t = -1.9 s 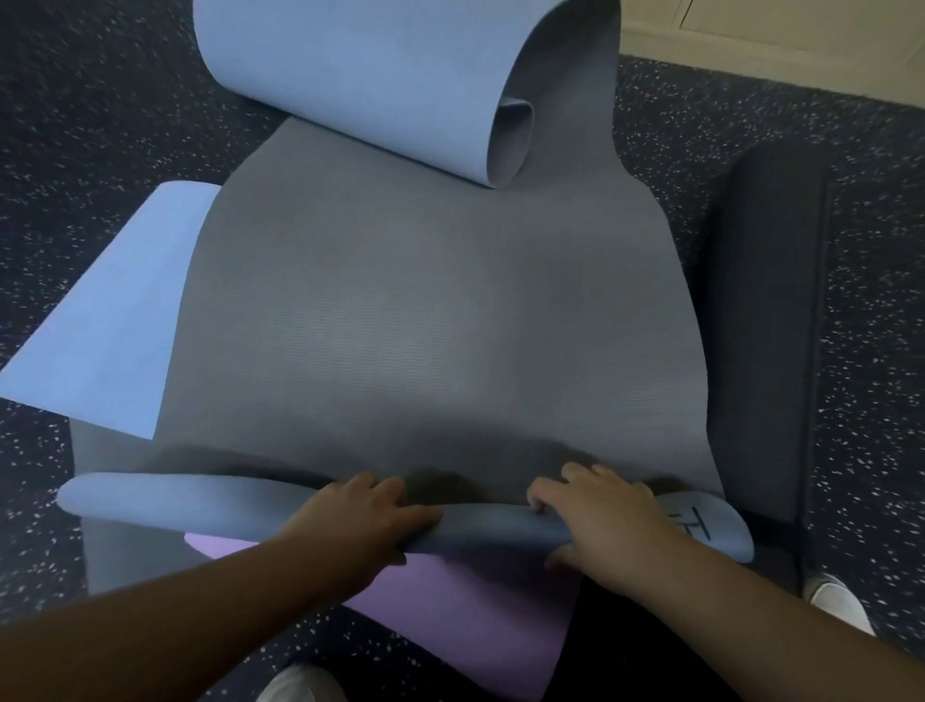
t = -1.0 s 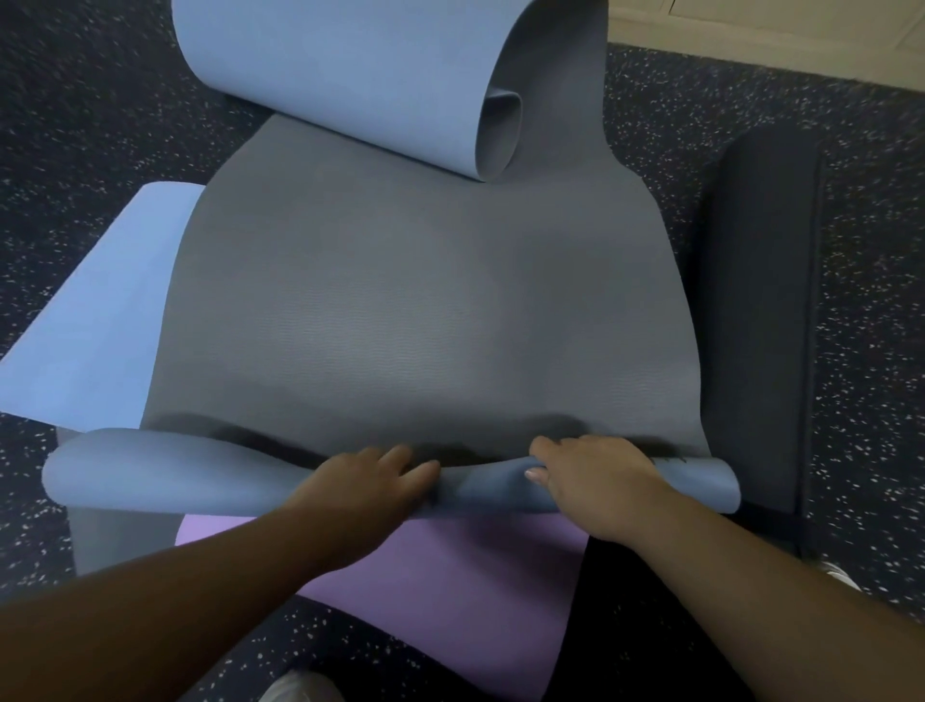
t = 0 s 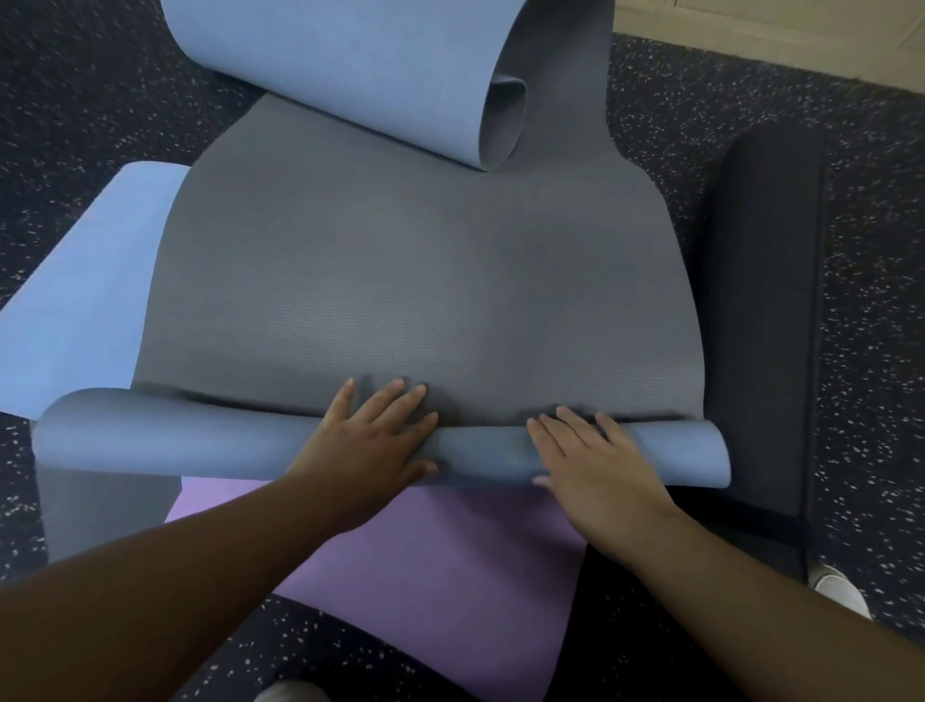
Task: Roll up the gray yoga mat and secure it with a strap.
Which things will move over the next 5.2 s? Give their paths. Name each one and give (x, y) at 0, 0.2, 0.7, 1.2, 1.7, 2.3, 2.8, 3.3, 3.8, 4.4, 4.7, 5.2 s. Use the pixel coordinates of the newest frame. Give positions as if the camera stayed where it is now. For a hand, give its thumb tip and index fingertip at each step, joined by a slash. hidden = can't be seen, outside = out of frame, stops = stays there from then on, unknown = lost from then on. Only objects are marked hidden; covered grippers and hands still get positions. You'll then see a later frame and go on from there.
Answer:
gray yoga mat with light blue backing: (412, 297) (410, 292) (414, 288) (407, 271) (411, 253) (397, 278) (385, 341) (400, 348) (394, 330) (391, 307) (387, 303) (389, 292)
left hand: (424, 465)/(408, 437) (427, 484)/(438, 410) (423, 440)/(443, 387) (425, 403)/(454, 350) (437, 414)/(470, 326) (359, 418)/(439, 352) (350, 541)/(446, 464) (397, 568)/(439, 471) (413, 473)/(423, 423) (417, 492)/(449, 413) (417, 486)/(448, 387) (411, 473)/(461, 397)
right hand: (538, 482)/(554, 452) (528, 429)/(526, 391) (539, 422)/(554, 400) (557, 511)/(546, 400) (545, 431)/(561, 334) (553, 457)/(543, 373) (561, 548)/(541, 464) (554, 550)/(536, 472) (544, 537)/(532, 451) (555, 466)/(546, 405) (553, 491)/(542, 414) (575, 477)/(544, 378)

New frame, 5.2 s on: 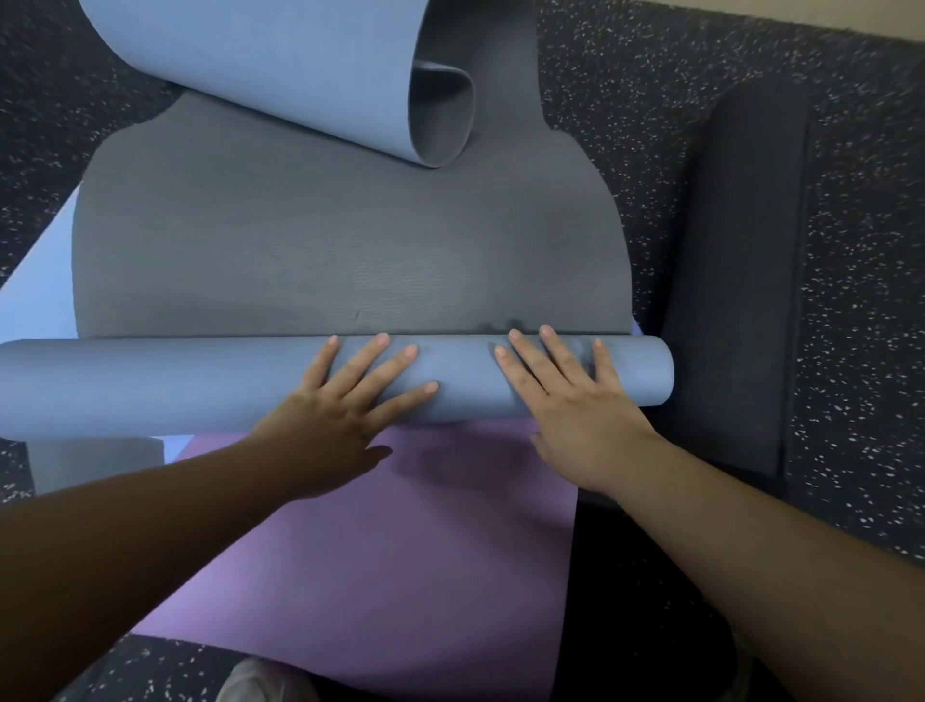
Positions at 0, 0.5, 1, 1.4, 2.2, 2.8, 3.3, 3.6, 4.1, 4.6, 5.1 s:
gray yoga mat with light blue backing: (354, 268) (352, 238) (299, 167) (17, 14) (245, 444) (308, 412) (312, 378) (319, 373) (320, 361) (305, 350) (300, 319)
left hand: (387, 446)/(430, 369) (380, 378)/(414, 268) (293, 326)/(355, 219) (114, 373)/(189, 81) outside/(422, 599) (364, 680)/(413, 566) (388, 644)/(370, 550) (339, 644)/(380, 589) (376, 648)/(406, 563) (361, 596)/(381, 533) (341, 513)/(364, 448)
right hand: (549, 444)/(514, 347) (555, 420)/(518, 331) (561, 365)/(515, 241) (609, 449)/(661, 135) outside/(608, 701) outside/(531, 681) outside/(530, 669) outside/(525, 649) outside/(535, 615) outside/(525, 616) (545, 670)/(536, 549)

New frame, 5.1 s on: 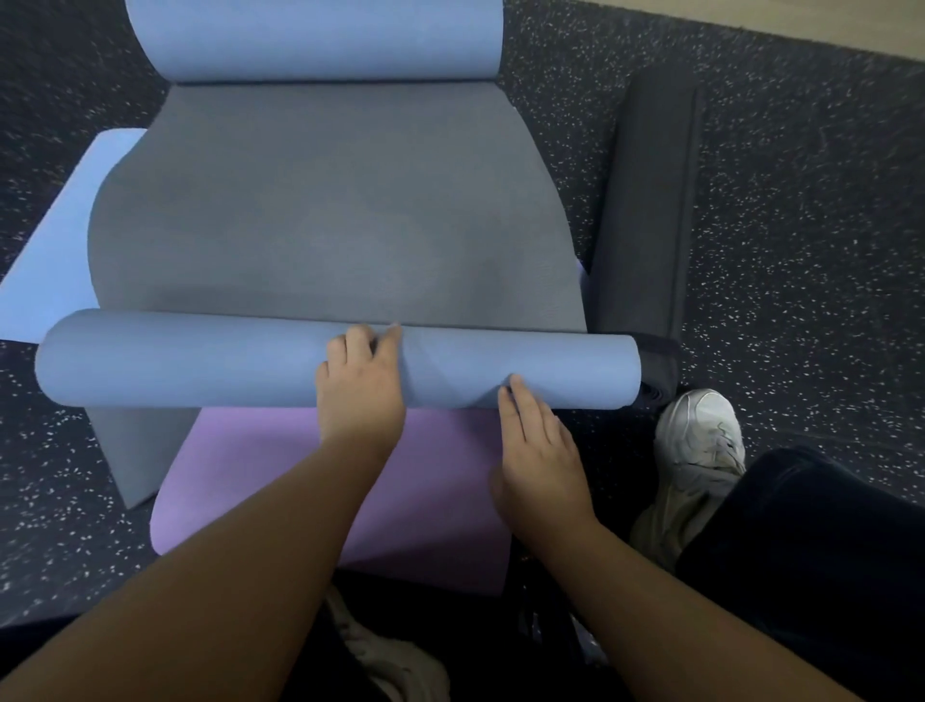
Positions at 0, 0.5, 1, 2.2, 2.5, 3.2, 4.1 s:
gray yoga mat with light blue backing: (332, 232) (335, 220) (346, 202) (288, 262) (291, 287) (306, 278) (311, 259)
left hand: (367, 381)/(379, 337) (396, 403)/(413, 344) (426, 358)/(428, 259) (343, 465)/(363, 427) (390, 482)/(396, 445) (393, 455)/(397, 416) (437, 474)/(424, 382)
right hand: (520, 466)/(510, 400) (504, 413)/(507, 344) (516, 377)/(514, 314) (474, 492)/(475, 430) (495, 537)/(504, 477) (485, 509)/(478, 433) (463, 494)/(475, 424)

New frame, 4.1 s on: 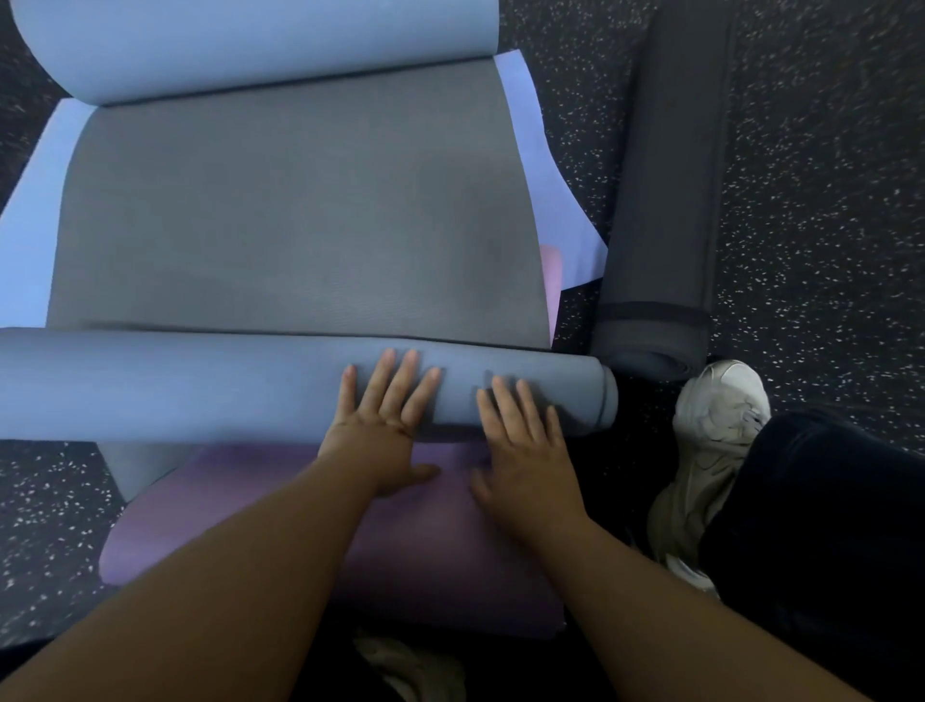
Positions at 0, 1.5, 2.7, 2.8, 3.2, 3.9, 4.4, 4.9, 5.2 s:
gray yoga mat with light blue backing: (296, 232) (294, 213) (295, 306) (294, 305) (293, 284) (310, 265) (310, 252) (324, 237) (326, 235)
left hand: (445, 459)/(428, 363) (378, 370)/(405, 312) (439, 490)/(444, 402) (438, 484)/(447, 406) (432, 431)/(433, 400) (438, 437)/(437, 390) (425, 494)/(440, 375) (471, 394)/(468, 295) (418, 423)/(445, 309)
right hand: (474, 481)/(484, 406) (481, 380)/(484, 298) (496, 490)/(504, 427) (495, 480)/(505, 416) (527, 480)/(525, 455) (504, 440)/(519, 357) (507, 419)/(516, 345) (478, 446)/(509, 347) (469, 423)/(510, 322)

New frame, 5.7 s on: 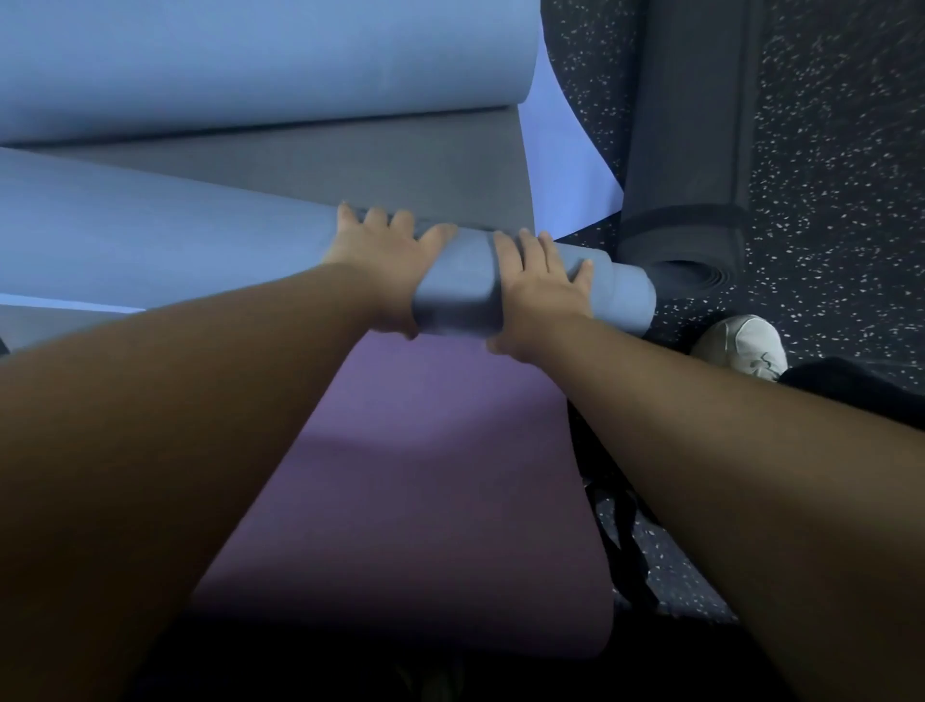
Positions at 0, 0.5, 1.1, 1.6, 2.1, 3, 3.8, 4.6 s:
gray yoga mat with light blue backing: (296, 166) (277, 194) (287, 357) (299, 326) (293, 294) (339, 250) (313, 250) (323, 253)
left hand: (417, 327)/(447, 217) (422, 367)/(437, 293) (462, 507)/(471, 395) (463, 433)/(455, 361) (472, 427)/(483, 332) (353, 284)/(329, 238) (432, 421)/(442, 283) (439, 402)/(448, 301)
right hand: (491, 343)/(503, 231) (496, 393)/(503, 305) (513, 511)/(521, 395) (537, 497)/(549, 410) (541, 421)/(535, 357) (483, 439)/(517, 336) (499, 386)/(518, 311) (514, 418)/(518, 304)

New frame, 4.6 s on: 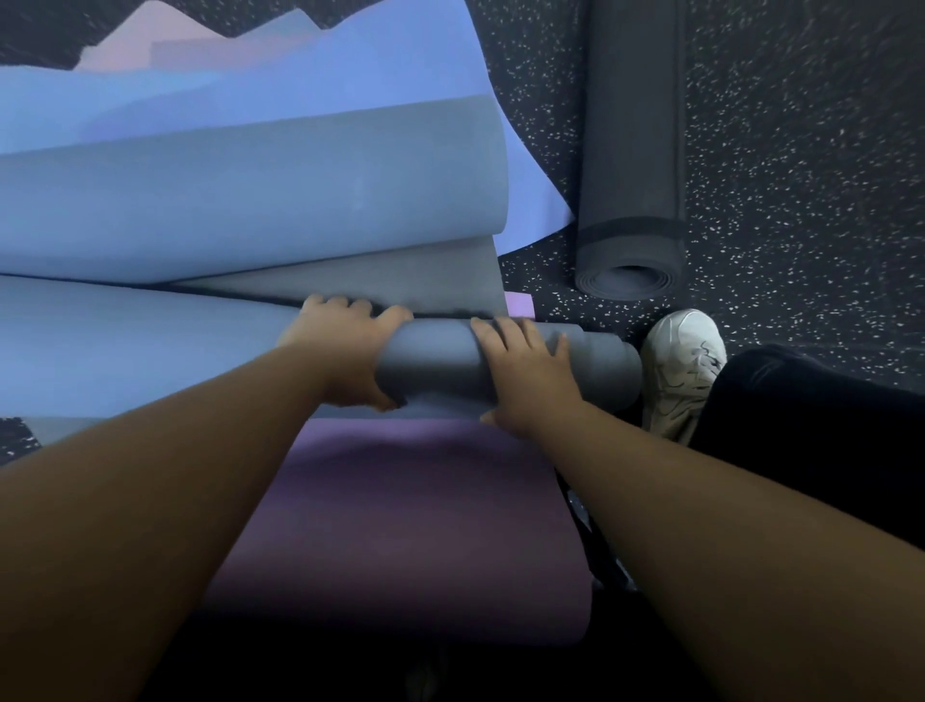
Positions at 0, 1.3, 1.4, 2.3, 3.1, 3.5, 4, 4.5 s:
gray yoga mat with light blue backing: (296, 275) (303, 321) (302, 305) (303, 270) (280, 222) (293, 211) (267, 281) (276, 386)
left hand: (409, 403)/(413, 312) (333, 340)/(285, 290) (330, 318)/(281, 262) (290, 215)/(226, 144) (241, 204)/(202, 141) (284, 211)/(249, 156) (310, 312)/(275, 332) (389, 467)/(365, 372)
right hand: (481, 414)/(477, 311) (498, 492)/(479, 462) (495, 477)/(483, 455) (467, 420)/(475, 362) (467, 355)/(478, 333) (438, 368)/(466, 256) (477, 374)/(466, 299) (511, 438)/(497, 356)

